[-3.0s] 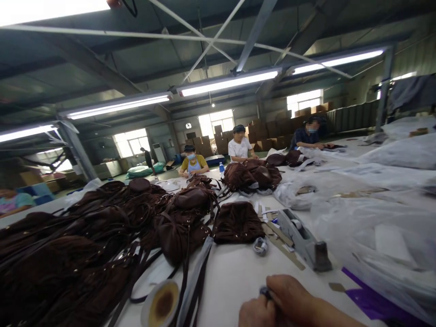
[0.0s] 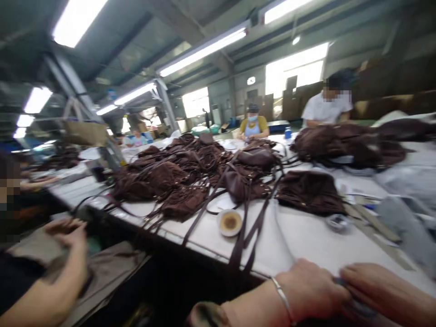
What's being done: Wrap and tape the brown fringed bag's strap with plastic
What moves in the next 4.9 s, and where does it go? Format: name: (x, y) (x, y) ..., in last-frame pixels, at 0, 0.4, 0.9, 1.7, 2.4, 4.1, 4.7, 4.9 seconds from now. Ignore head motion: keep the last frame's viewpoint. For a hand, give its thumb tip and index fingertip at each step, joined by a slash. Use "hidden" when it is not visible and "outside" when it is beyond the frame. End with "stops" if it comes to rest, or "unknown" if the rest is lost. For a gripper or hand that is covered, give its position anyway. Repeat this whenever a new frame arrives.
brown bag with plastic-wrapped strap: hidden (315, 188) (316, 187) (308, 186) (310, 186) (316, 197) stops
cardboard strip: (385, 247) (385, 247) (385, 247) (385, 247) (385, 247) (381, 236) (390, 254) (393, 251)

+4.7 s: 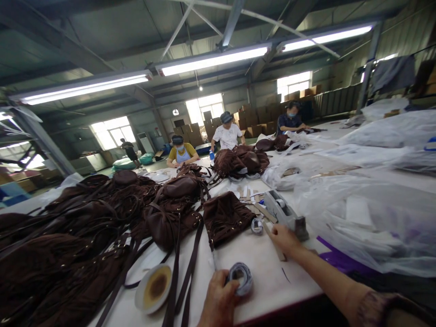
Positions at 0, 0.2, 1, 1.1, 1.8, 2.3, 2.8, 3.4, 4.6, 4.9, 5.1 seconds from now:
brown bag with plastic-wrapped strap: (227, 217) (226, 218) (231, 221) (230, 221) (225, 228) stops
cardboard strip: (274, 242) (271, 241) (247, 263) (248, 260) (242, 283) (243, 284) (237, 281) (230, 279) hidden hidden hidden
left hand: (243, 294)/(241, 286) (240, 291)/(242, 285) (229, 273)/(233, 278) (232, 276)/(235, 286) (237, 289)/(234, 303) (235, 289)/(232, 302) (232, 290)/(230, 301) (245, 293)/(241, 306) (252, 305)/(247, 319) (250, 310)/(249, 314) (250, 310)/(249, 312)
right hand: (272, 234)/(274, 238) (273, 242)/(278, 247) (237, 264)/(241, 274) (237, 264)/(237, 272) (241, 280)/(243, 283) (249, 289)/(256, 301) (242, 282)/(248, 294) (240, 283)/(240, 295) (251, 290)/(250, 297) (248, 291)/(253, 303) (246, 292)/(249, 301)

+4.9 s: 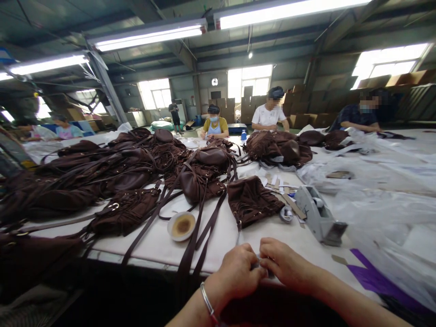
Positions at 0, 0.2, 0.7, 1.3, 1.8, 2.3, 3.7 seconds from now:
left hand: (265, 272)/(261, 274) (264, 272)/(261, 273) (270, 256)/(262, 264) (267, 257)/(264, 263) unknown
right hand: (264, 258)/(267, 269) (263, 258)/(264, 266) (276, 261)/(261, 250) (328, 219)/(321, 217) unknown

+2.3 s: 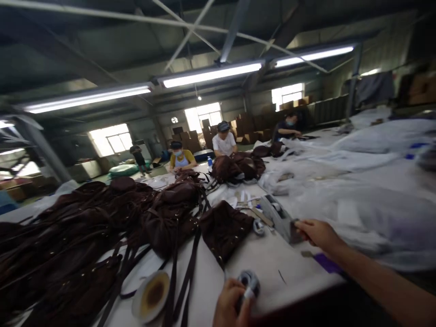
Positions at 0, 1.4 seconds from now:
left hand: (252, 296)/(255, 305) (250, 285)/(253, 283)
right hand: (297, 223)/(298, 230) (251, 279)/(264, 297)

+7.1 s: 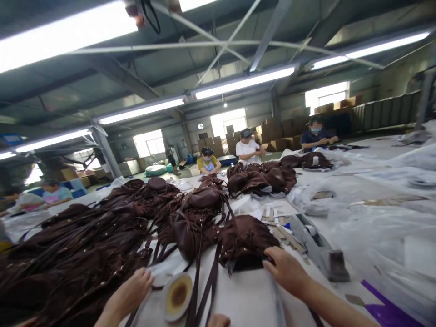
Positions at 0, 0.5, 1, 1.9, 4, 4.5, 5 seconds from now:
brown fringed bag: (245, 241) (249, 246) (263, 263) (261, 272) (266, 272) (260, 271) (260, 272)
left hand: (170, 269)/(176, 262) (237, 315)/(239, 311) (269, 317)/(267, 278) (276, 302)/(289, 318) (279, 294)/(289, 314) unknown
right hand: (268, 262)/(266, 257) (258, 267)/(252, 272) (290, 317)/outside outside outside (251, 324)/(236, 287) (257, 294)/(240, 274)

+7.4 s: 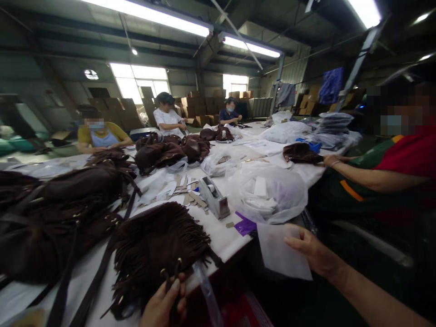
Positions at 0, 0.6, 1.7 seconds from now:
small white wrapping sheet: (283, 250) (195, 319) (178, 309)
right hand: (283, 240)/(276, 237) (195, 297)/(190, 307) unknown

